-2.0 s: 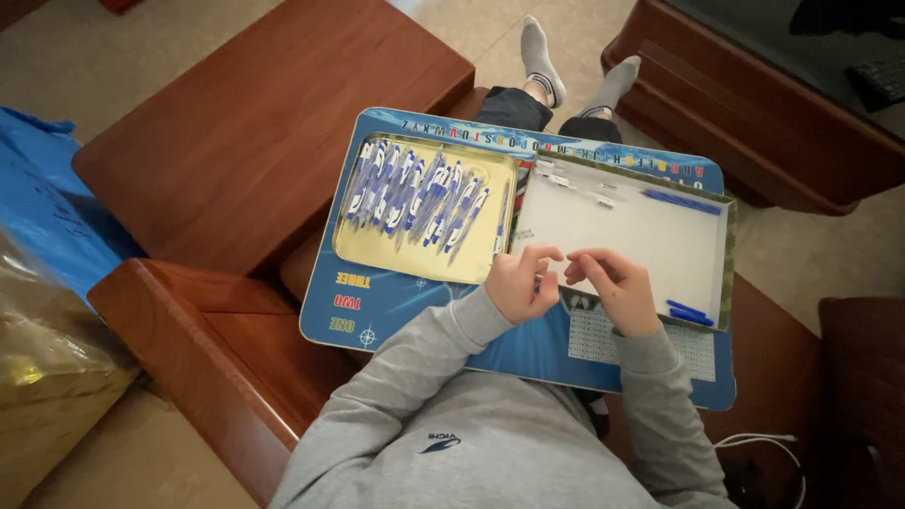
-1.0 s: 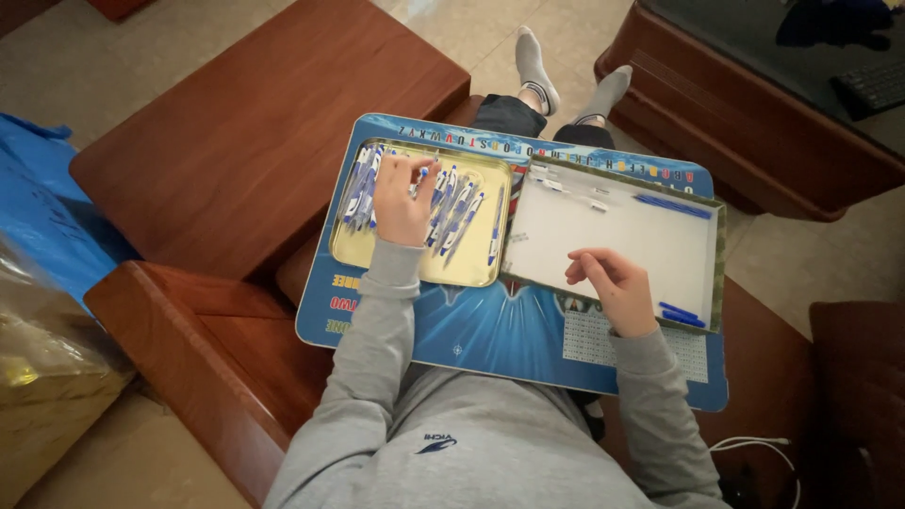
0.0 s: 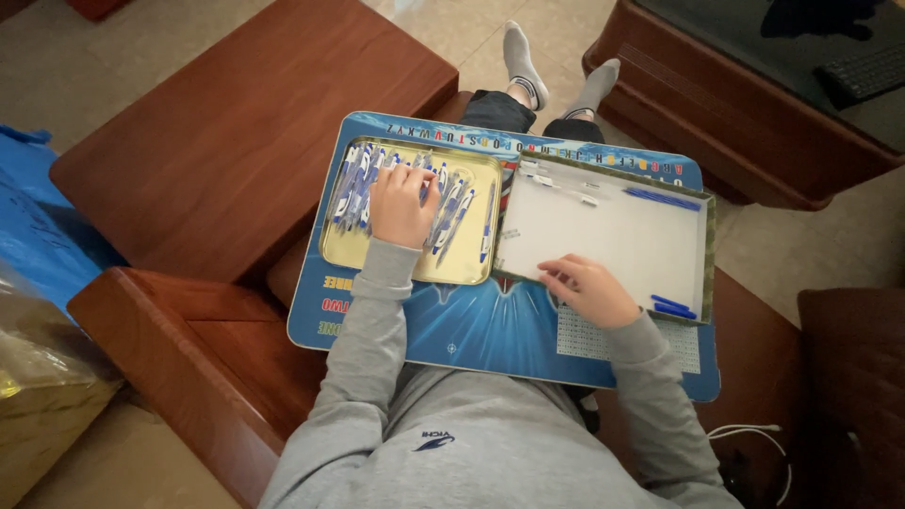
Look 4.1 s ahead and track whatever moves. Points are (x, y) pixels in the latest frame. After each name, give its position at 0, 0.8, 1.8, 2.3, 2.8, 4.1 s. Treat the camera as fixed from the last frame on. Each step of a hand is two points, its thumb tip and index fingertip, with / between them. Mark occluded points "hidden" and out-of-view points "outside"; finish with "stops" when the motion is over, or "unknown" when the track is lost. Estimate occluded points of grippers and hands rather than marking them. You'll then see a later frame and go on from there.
clear pen barrel with white clip: (570, 195) hidden (519, 196) (491, 217) (504, 222) (506, 186)
left hand: (436, 183)/(433, 181) (442, 186)/(438, 184) (503, 214)/(503, 190) (512, 214)/(506, 218) (513, 224)/(513, 221) (497, 207)/(503, 181)
right hand: (545, 280)/(541, 269) (535, 219)/(545, 183) (526, 214)/(534, 203) (611, 221)/(619, 202) (654, 232)/(675, 212) (535, 250)/(530, 230)

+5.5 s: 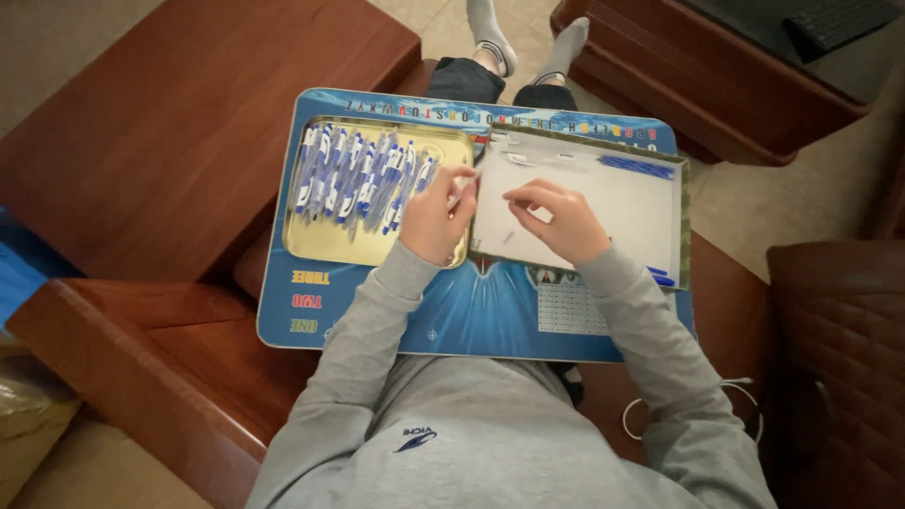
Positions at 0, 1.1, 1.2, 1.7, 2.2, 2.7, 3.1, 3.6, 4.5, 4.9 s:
clear pen barrel with white clip: (464, 184) (486, 213) (486, 212) (478, 201) (471, 191) (472, 191) (479, 193) (486, 207) (487, 219) (491, 219)
thin blue ink refill: hidden hidden hidden hidden hidden hidden (619, 195) (543, 203) (512, 216) hidden
left hand: (473, 190)/(475, 172) (509, 211)/(513, 183) (509, 212)/(512, 183) (497, 207)/(502, 173) (485, 192)/(477, 178) (490, 194)/(479, 176) (489, 198)/(487, 188) (499, 209)/(501, 201) (511, 220)/(509, 209) (510, 222)/(508, 212)
right hand: (511, 208)/(505, 197) (500, 208)/(502, 196) (500, 208)/(502, 198) (542, 182)/(534, 168) (645, 182)/(644, 177) (634, 191)/(638, 178) (626, 197)/(634, 195) (558, 208)/(556, 198) (542, 239)/(528, 189) (632, 279)/(631, 272)

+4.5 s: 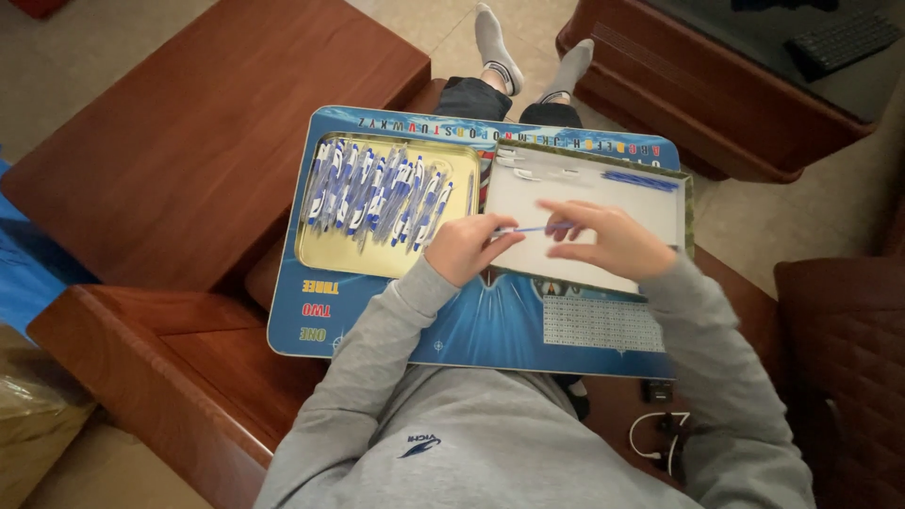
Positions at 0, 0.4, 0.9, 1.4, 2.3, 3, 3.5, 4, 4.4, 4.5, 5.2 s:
clear pen barrel with white clip: (496, 233) (500, 233) (503, 235) (496, 238) (503, 247) (506, 251) (504, 247) (498, 236) (488, 242) (491, 234) (494, 229)
blue pen plunger: hidden hidden (652, 279) (544, 231) (543, 243) (536, 247) (527, 244) (513, 231) (507, 229) (506, 229) (497, 226)
left hand: (519, 235)/(518, 223) (519, 236)/(517, 226) (520, 239)/(517, 230) (524, 236)/(530, 225) (531, 247)/(535, 237) (533, 251)/(537, 244) (531, 250)/(532, 240) (518, 238)/(511, 230) (510, 230)/(497, 239) stops
right hand: (550, 254)/(536, 204) (640, 295)/(638, 288) (644, 283)/(643, 280) (558, 237)/(556, 226) (562, 246)/(559, 233) (551, 246)/(553, 242) (539, 245)/(531, 247) (542, 250)/(528, 225) (480, 305)/(470, 309) (461, 317)/(454, 322) (453, 318)/(445, 320)

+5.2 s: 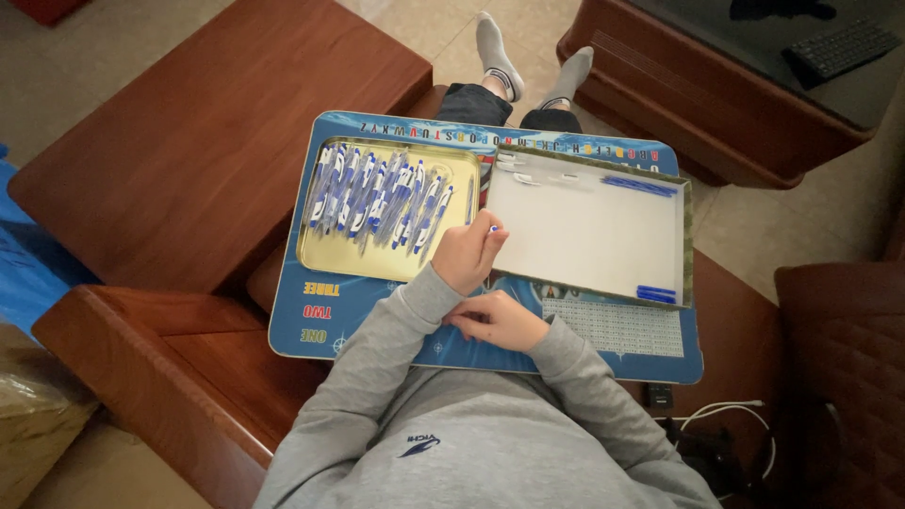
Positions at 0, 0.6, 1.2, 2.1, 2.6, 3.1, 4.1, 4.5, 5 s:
clear pen barrel with white clip: (492, 232) hidden hidden (333, 158) (321, 142) (336, 182) (327, 185) hidden hidden
blue pen plunger: (495, 229) hidden hidden hidden (323, 108) hidden hidden hidden hidden
left hand: (503, 233)/(496, 235) (500, 238)/(493, 245) (500, 236)/(484, 251) (338, 175)/(327, 149) (327, 158)/(325, 147) (351, 177)/(349, 167) (345, 189)/(331, 190) (346, 180)/(334, 190) (372, 171)/(364, 189)
right hand: (452, 320)/(445, 322) (452, 319)/(445, 321) (451, 320)/(446, 321) (453, 320)/(444, 324) (454, 321)/(445, 325) (452, 321)/(446, 326) (452, 322)/(446, 325) (457, 324)/(449, 324) (613, 221)/(615, 191)

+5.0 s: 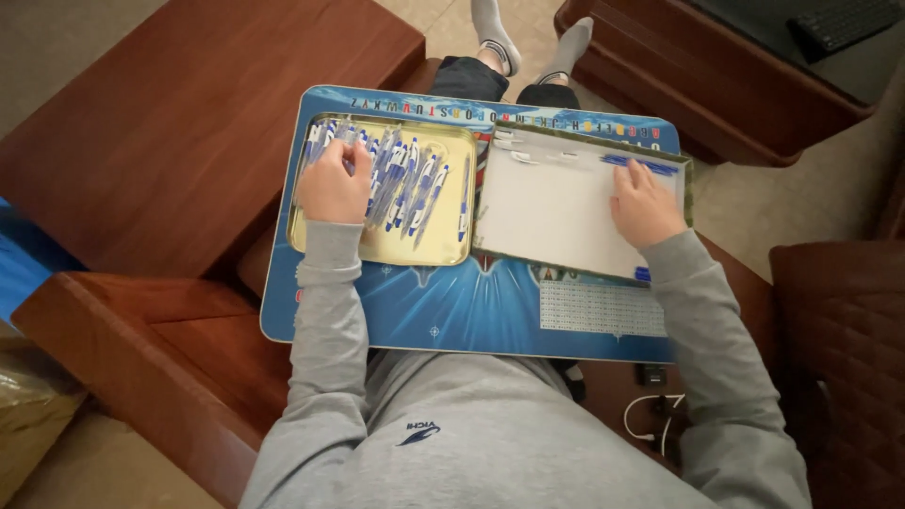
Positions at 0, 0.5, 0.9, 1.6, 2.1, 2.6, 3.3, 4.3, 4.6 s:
clear pen barrel with white clip: (540, 160) (540, 160) (540, 160) (533, 167) (462, 189) (405, 155) (416, 158) (475, 197) (475, 194)
small metal spring: hidden hidden hidden hidden hidden hidden (484, 208) (493, 193) (494, 189)
left hand: (365, 147)/(356, 166) (372, 150)/(365, 168) (385, 153)/(376, 170) (443, 177)/(430, 191) (463, 178)/(480, 165) (411, 156)/(416, 131) (429, 156)/(420, 135) (486, 202)/(493, 183) (486, 199)/(493, 184)
right hand: (614, 198)/(617, 167) (614, 199)/(624, 169) (608, 205)/(606, 173) (561, 188)/(568, 183) (501, 210)/(494, 198) (482, 228)/(482, 206) (486, 212)/(491, 195) (492, 197)/(495, 187) (495, 194)/(499, 186)

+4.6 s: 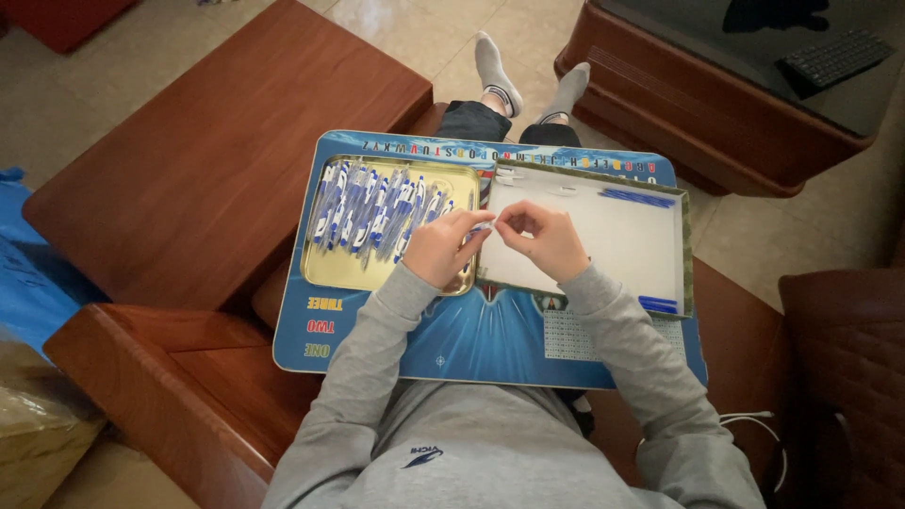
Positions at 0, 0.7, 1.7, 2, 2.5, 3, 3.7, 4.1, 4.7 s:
clear pen barrel with white clip: (475, 228) (474, 224) (479, 227) (479, 229) (478, 229) (478, 228) (474, 239) (481, 247) (495, 256)
thin blue ink refill: hidden hidden hidden hidden hidden (595, 216) (560, 237) (558, 252) (531, 256)
left hand: (486, 233)/(493, 218) (486, 227)/(487, 213) (489, 232)/(487, 218) (488, 233)/(486, 220) (488, 233)/(485, 219) (488, 231)/(487, 218) (492, 239)/(490, 233) (499, 248)/(502, 242) (513, 257)/(514, 250)
right hand: (495, 228)/(498, 221) (527, 245)/(529, 231) (620, 231)/(620, 205) (616, 230)/(617, 204) (621, 208)/(622, 205) (599, 219)/(589, 207) (557, 222)/(549, 210) (532, 251)/(531, 250) (522, 262)/(512, 256)

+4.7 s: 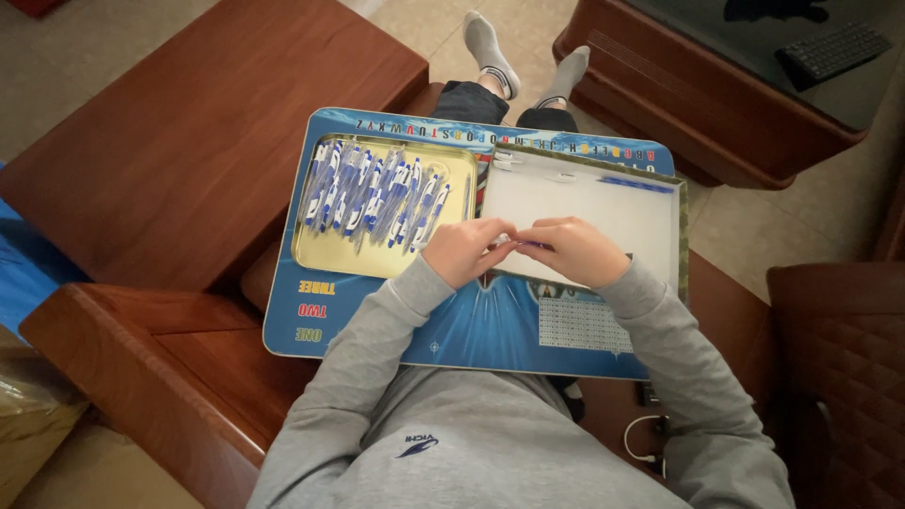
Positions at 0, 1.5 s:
clear pen barrel with white clip: (493, 242) (483, 217)
thin blue ink refill: (530, 243) (503, 211)
left hand: (513, 244)/(514, 236) (502, 222)/(490, 210)
right hand: (521, 249)/(511, 243) (595, 202)/(599, 191)

